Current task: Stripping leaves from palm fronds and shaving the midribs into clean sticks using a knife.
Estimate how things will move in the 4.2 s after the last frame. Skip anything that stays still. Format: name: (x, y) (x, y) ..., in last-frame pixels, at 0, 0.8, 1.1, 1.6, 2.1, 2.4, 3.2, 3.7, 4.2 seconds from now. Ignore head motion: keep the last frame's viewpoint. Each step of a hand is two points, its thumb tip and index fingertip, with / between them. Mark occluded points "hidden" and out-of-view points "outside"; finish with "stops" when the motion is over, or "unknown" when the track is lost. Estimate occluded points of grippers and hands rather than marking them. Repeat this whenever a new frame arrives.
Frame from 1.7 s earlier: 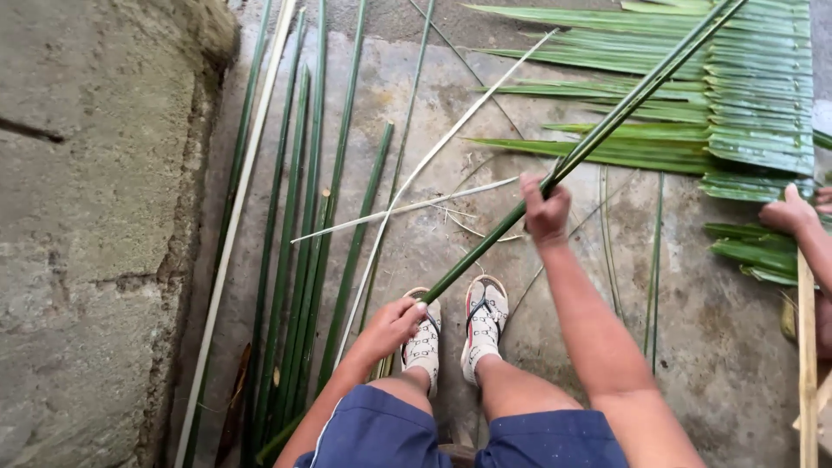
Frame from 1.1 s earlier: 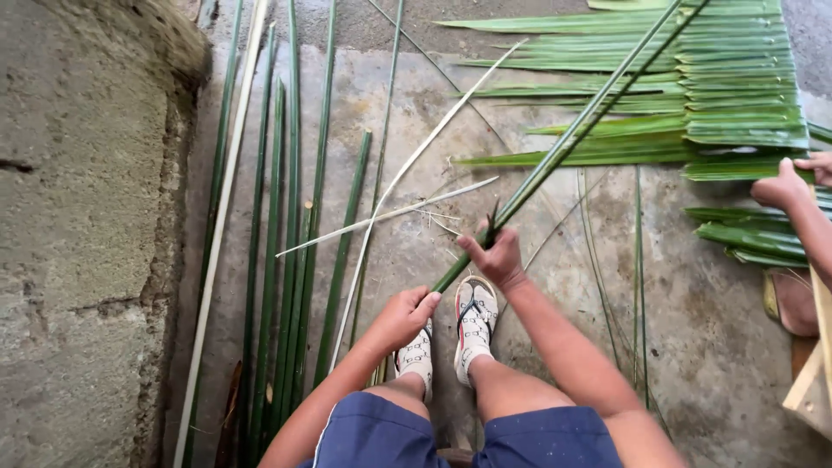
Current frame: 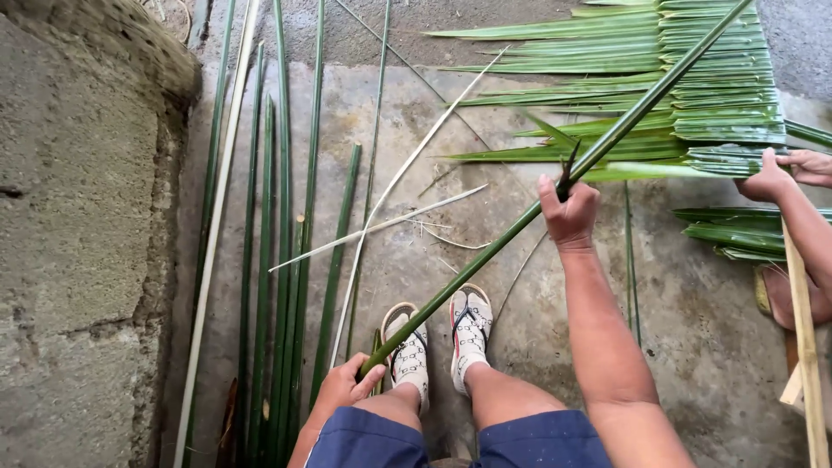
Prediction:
knife with wooden handle: (566, 179) (530, 232) (503, 253) (482, 279) (474, 286) (472, 282) (461, 309) (510, 306) (500, 306)
long palm midrib strip: (572, 175) (585, 192) (569, 199) (606, 207) (618, 194) (611, 189) (611, 194) (459, 206) (373, 213)
split palm midrib strip: hidden hidden hidden hidden hidden hidden (564, 168) (452, 198) (371, 201)
left hand: (380, 370)/(378, 374) (399, 352)/(398, 371) (418, 333)/(415, 354) (455, 312)/(438, 329) (459, 311)/(443, 329) (449, 304)/(446, 323) (429, 318)/(430, 325) (333, 412)/(336, 416) outside/(312, 467)
right hand: (545, 178)/(550, 196) (507, 236)/(518, 255) (478, 258)/(496, 281) (456, 294)/(468, 310) (468, 287)/(473, 321) (461, 289)/(472, 319) (450, 322)/(464, 331) (494, 309)/(509, 320) (483, 311)/(493, 320)

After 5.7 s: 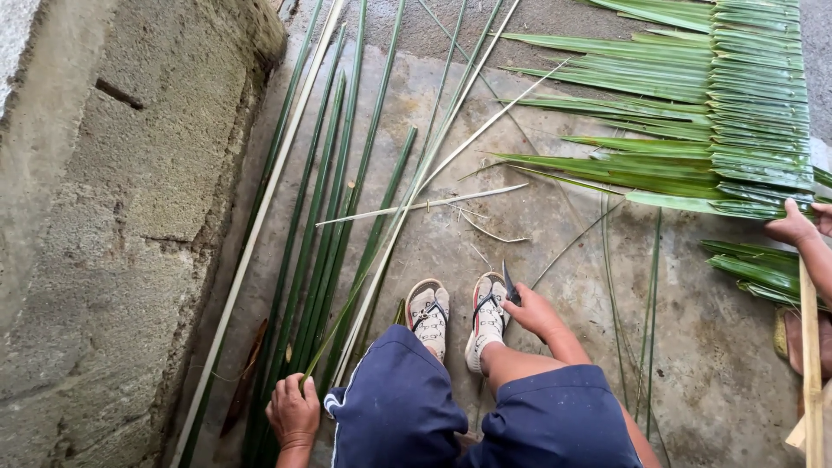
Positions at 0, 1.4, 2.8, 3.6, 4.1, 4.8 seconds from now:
knife with wooden handle: (512, 291) (564, 216) (545, 276) (562, 212) (566, 195) (501, 237)
long palm midrib strip: (410, 195) (571, 165) (623, 165) (552, 161) (536, 172) (500, 184)
left hand: (310, 382)/(301, 379) (412, 303)/(414, 315) (489, 260)/(491, 273) (400, 322)/(405, 338) (369, 353)/(373, 368) (310, 307)/(308, 293)
right hand: (506, 305)/(515, 300) (564, 168)/(567, 176) (535, 232)/(530, 244) (553, 185)/(548, 181) (565, 164)/(563, 165) (496, 206)/(490, 199)

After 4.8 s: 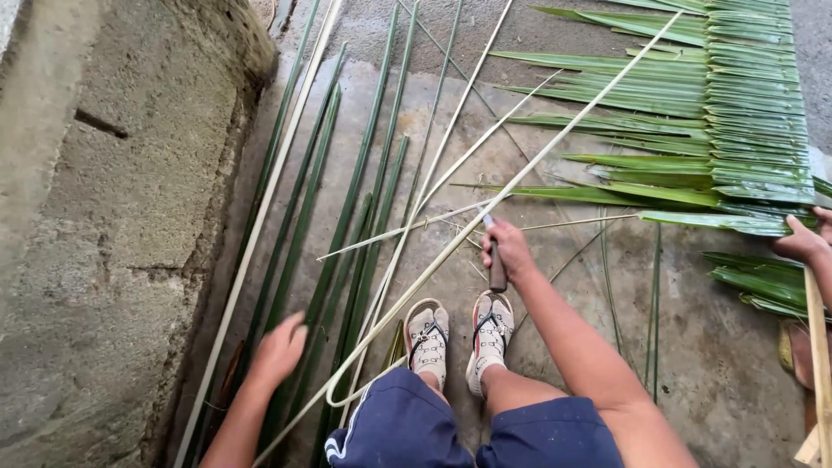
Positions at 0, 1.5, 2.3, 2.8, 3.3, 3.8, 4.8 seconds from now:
knife with wooden handle: (495, 260) (474, 308) (534, 236) (533, 215) (479, 280) (477, 301) (481, 298)
long palm midrib strip: (494, 205) (497, 184) (527, 201) (491, 211) (463, 227) (477, 226) (478, 217)
left hand: (300, 333)/(298, 317) (427, 306)/(437, 314) (381, 374)/(377, 389) (332, 440)/(335, 446) outside (387, 256)/(385, 264) (422, 319)/(433, 326)
right hand: (491, 229)/(484, 220) (453, 277)/(454, 281) (533, 203)/(520, 200) (522, 177)/(510, 174) (462, 243)/(451, 246) (460, 268)/(457, 273) (461, 263)/(459, 269)

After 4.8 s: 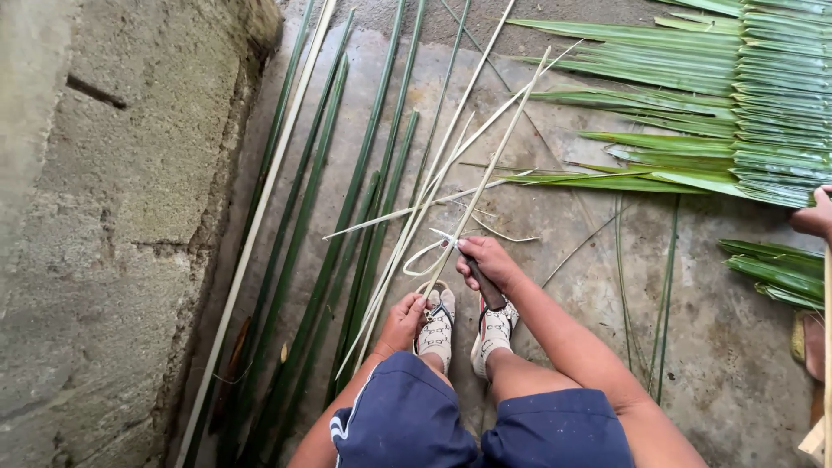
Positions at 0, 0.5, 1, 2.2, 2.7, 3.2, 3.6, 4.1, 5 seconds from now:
knife with wooden handle: (481, 278) (538, 202) (613, 116) (469, 338) (484, 302) (481, 315) (482, 320) (479, 316) (496, 272)
long palm midrib strip: (478, 195) (479, 227) (424, 274) (415, 251) (418, 210) (418, 210) (449, 219) (462, 187) (457, 180)
curved pale palm strip: (458, 153) (458, 153) (458, 153) (458, 153) (458, 153) (458, 153) (472, 158) (477, 147) (477, 144)
left hand: (421, 299)/(432, 306) (410, 376)/(411, 367) (411, 462)/(409, 448) (384, 334)/(383, 333) (412, 358)/(417, 354) (383, 279)/(376, 269) (416, 294)/(420, 283) (467, 201)/(472, 192) (462, 223)/(468, 216)
right hand: (461, 242)/(459, 249) (534, 159)/(519, 156) (620, 67)/(599, 62) (472, 357)/(469, 348) (459, 270)/(458, 270) (456, 291)/(462, 292) (458, 292)/(463, 293) (451, 302)/(453, 297) (505, 231)/(493, 248)

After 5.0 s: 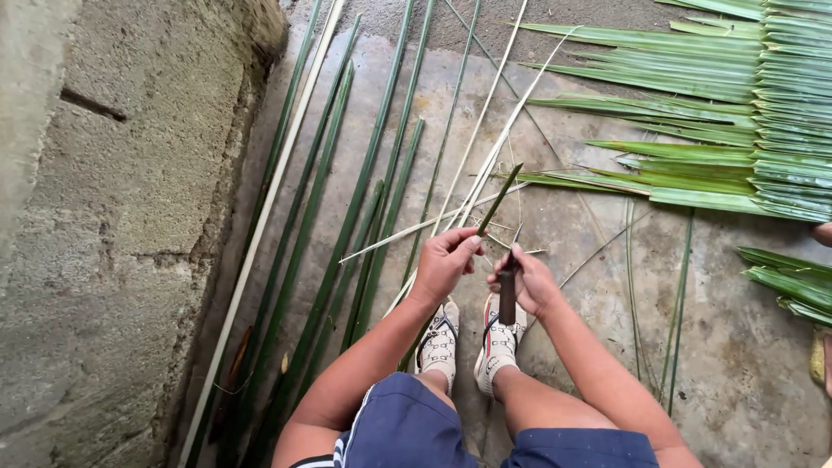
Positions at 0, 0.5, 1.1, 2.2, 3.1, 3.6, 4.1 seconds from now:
knife with wooden handle: (507, 286) (551, 188) (553, 193) (559, 196) (557, 204) (522, 240) (554, 205)
green palm midrib strip: (497, 205) (514, 230) (516, 237) (518, 243) (521, 243) (518, 237) (538, 222)
left hand: (476, 238)/(482, 230) (489, 263)/(498, 255) (491, 268)/(501, 264) (492, 273)/(502, 271) (493, 272)/(502, 274) (491, 264)/(497, 263) (485, 275)/(492, 288)
right hand: (518, 243)/(505, 261) (522, 204)/(534, 200) (528, 199)/(539, 205) (523, 200)/(537, 211) (516, 209)/(546, 222) (487, 231)/(508, 245) (534, 192)/(540, 215)

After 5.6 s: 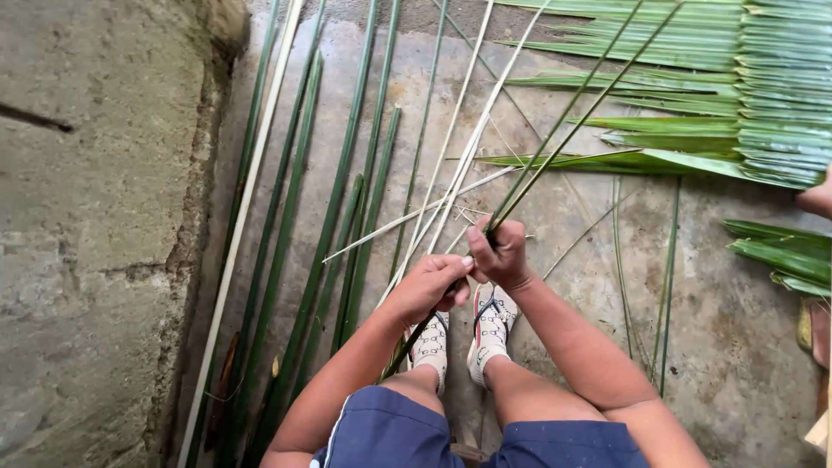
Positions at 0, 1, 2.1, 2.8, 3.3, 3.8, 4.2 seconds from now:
knife with wooden handle: (490, 237) (478, 223) (467, 225) (473, 231) (485, 232) (483, 229) (510, 208)
green palm midrib strip: (520, 189) (510, 163) (502, 161) (510, 168) (526, 172) (522, 166) (544, 163)
left hand: (467, 258)/(478, 276) (455, 256)/(463, 269) (442, 262)/(453, 281) (451, 260)/(463, 276) (451, 265)/(462, 283) (451, 266)/(460, 284) (451, 275)/(455, 293)
right hand: (472, 228)/(475, 248) (461, 219)/(478, 243) (435, 238)/(462, 237) (450, 235)/(462, 248) (456, 230)/(470, 245) (457, 232)/(471, 246) (490, 204)/(487, 227)

